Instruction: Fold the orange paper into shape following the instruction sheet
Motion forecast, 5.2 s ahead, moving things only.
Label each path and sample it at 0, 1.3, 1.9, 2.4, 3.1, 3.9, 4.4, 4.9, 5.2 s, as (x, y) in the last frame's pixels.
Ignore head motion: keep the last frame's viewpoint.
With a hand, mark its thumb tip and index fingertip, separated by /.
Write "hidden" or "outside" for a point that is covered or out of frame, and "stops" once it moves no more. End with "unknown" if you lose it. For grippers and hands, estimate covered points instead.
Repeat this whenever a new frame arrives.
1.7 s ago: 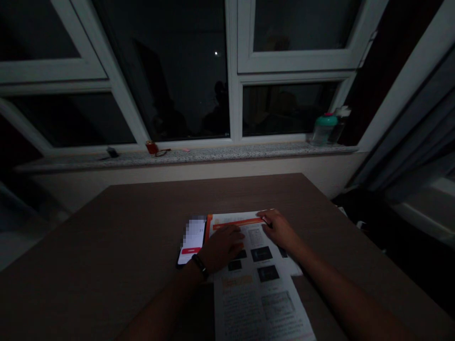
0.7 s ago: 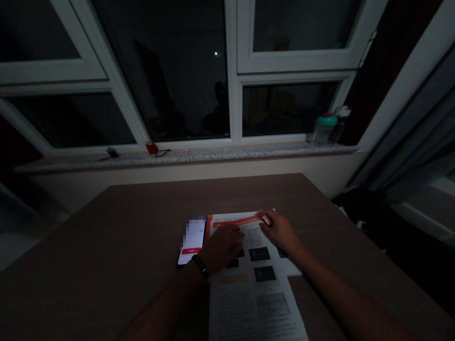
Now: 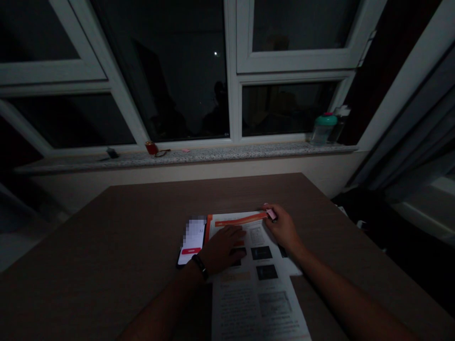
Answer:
orange and white printed paper sheet: (254, 278) (269, 255) (268, 234) (267, 237) (267, 236) (261, 228) stops
left hand: (243, 255)/(247, 235) (245, 254)/(248, 232) (240, 242)/(244, 235) (234, 246)/(244, 231) (240, 252)/(249, 239) (244, 253)/(250, 247) (252, 266)/(254, 243) (246, 256)/(250, 243) (240, 258)/(247, 241)
right hand: (267, 218)/(263, 209) (258, 227)/(252, 226) (259, 232)/(252, 231) (263, 240)/(253, 239) (255, 238)/(247, 228) (257, 235)/(251, 234) (255, 237)/(248, 234) (254, 239)/(246, 230) (254, 242)/(246, 232)

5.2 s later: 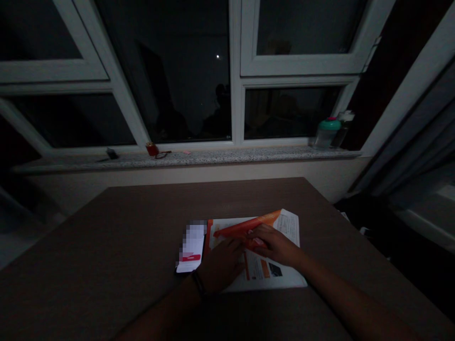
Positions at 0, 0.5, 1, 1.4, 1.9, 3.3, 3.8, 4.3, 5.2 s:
left hand: (241, 266)/(249, 249) (241, 266)/(249, 255) (239, 261)/(243, 256) (240, 259)/(241, 260) (239, 257)/(239, 261) (241, 264)/(245, 244) (241, 264)/(245, 244) (241, 265)/(245, 243) (243, 269)/(245, 242)
right hand: (255, 250)/(248, 239) (258, 253)/(250, 243) (259, 254)/(251, 245) stops

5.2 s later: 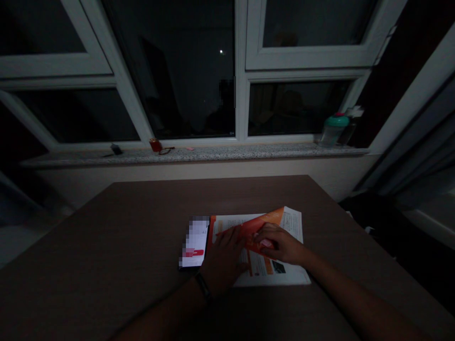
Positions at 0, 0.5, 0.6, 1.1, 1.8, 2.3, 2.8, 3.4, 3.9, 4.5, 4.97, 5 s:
left hand: (246, 265)/(248, 239) (247, 268)/(246, 242) (247, 269)/(245, 242) (239, 262)/(239, 246) (241, 270)/(238, 245) (242, 268)/(239, 243) (239, 262)/(234, 244) (239, 262)/(234, 247) (241, 265)/(232, 244) stops

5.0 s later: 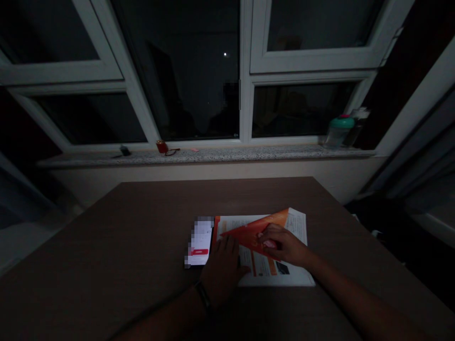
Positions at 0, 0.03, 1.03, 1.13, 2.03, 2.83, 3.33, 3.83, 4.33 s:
left hand: (246, 270)/(239, 243) (246, 270)/(240, 243) (243, 262)/(238, 243) (241, 260)/(237, 244) (247, 265)/(238, 245) (246, 266)/(238, 245) (242, 261)/(237, 245) stops

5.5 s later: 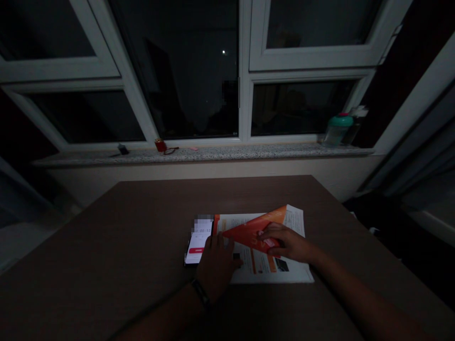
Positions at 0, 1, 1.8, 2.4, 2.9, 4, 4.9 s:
left hand: (239, 261)/(234, 245) (248, 267)/(246, 245) (246, 264)/(244, 244) (246, 265)/(244, 242) (247, 269)/(241, 240) (238, 250)/(227, 239) (248, 258)/(245, 234)

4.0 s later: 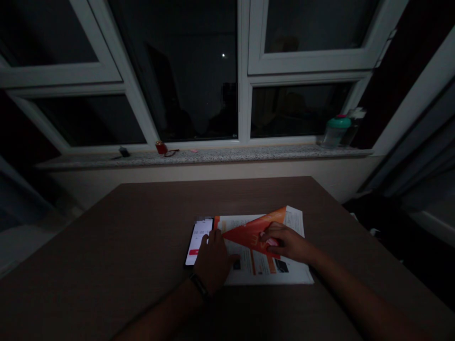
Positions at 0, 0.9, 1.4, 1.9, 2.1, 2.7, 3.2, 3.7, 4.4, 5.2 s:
left hand: (238, 251)/(227, 241) (248, 259)/(245, 236) (248, 262)/(244, 236) (252, 270)/(244, 236) (252, 270)/(243, 236) (252, 267)/(245, 235) (252, 266)/(246, 235) (252, 265)/(247, 235) (249, 260)/(245, 240) (246, 260)/(238, 238)
right hand: (268, 250)/(261, 244) (266, 249)/(260, 243) (265, 244)/(259, 242) (256, 249)/(249, 242) (257, 248)/(251, 242) (268, 253)/(258, 240) (274, 261)/(261, 242) (266, 249)/(258, 243) stops

